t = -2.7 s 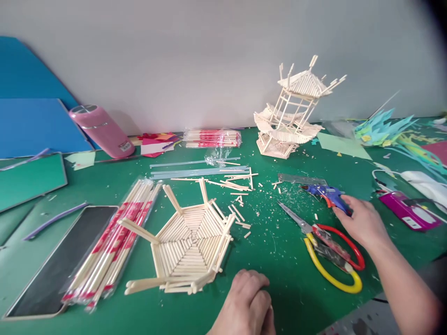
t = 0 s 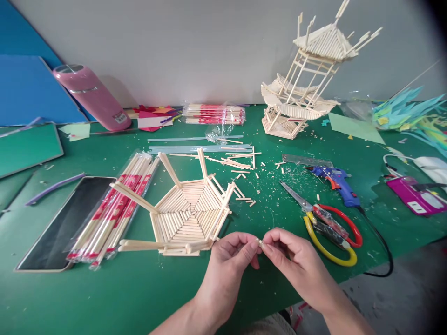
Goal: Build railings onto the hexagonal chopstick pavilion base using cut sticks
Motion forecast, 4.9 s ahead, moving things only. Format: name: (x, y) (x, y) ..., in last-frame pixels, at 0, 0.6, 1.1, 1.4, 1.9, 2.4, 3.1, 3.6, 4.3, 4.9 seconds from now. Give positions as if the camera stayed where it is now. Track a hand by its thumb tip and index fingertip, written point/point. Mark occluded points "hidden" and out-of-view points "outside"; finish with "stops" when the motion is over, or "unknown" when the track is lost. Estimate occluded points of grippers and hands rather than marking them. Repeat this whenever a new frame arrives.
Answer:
long wooden chopstick piece: (258, 249) (259, 241) (259, 242) (258, 241) (259, 243) (264, 246) (264, 247) (268, 249) (263, 250) (262, 255)
tiny cut wooden stick piece: (261, 243) (260, 237) (258, 238) (258, 239) (261, 242) (266, 246) (267, 247) (270, 248) (265, 250) (264, 255)
left hand: (259, 240)/(261, 248) (262, 237)/(263, 248) (261, 239)/(263, 252) (258, 236)/(261, 249) (260, 240)/(264, 251) (266, 244)/(271, 255) (268, 247)/(271, 254) (272, 249)/(273, 258) (267, 248)/(268, 259) (268, 255)/(267, 264)
right hand: (263, 245)/(264, 258) (268, 245)/(262, 240) (271, 234)/(268, 240) (282, 233)/(276, 219) (265, 246)/(257, 240) (270, 250)/(262, 242) (269, 250)/(260, 243) (273, 249)/(259, 244) (272, 251)/(268, 251) (271, 257)/(263, 255)

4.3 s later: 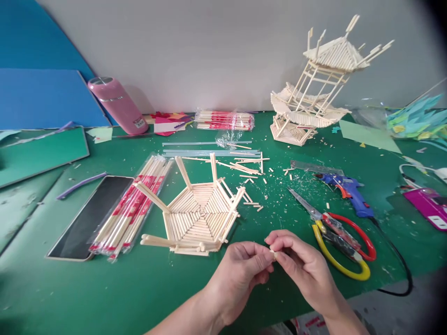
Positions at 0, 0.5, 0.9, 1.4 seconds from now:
left hand: (275, 252)/(276, 263) (276, 259)/(275, 268) (279, 261)/(278, 267) (273, 251)/(275, 263)

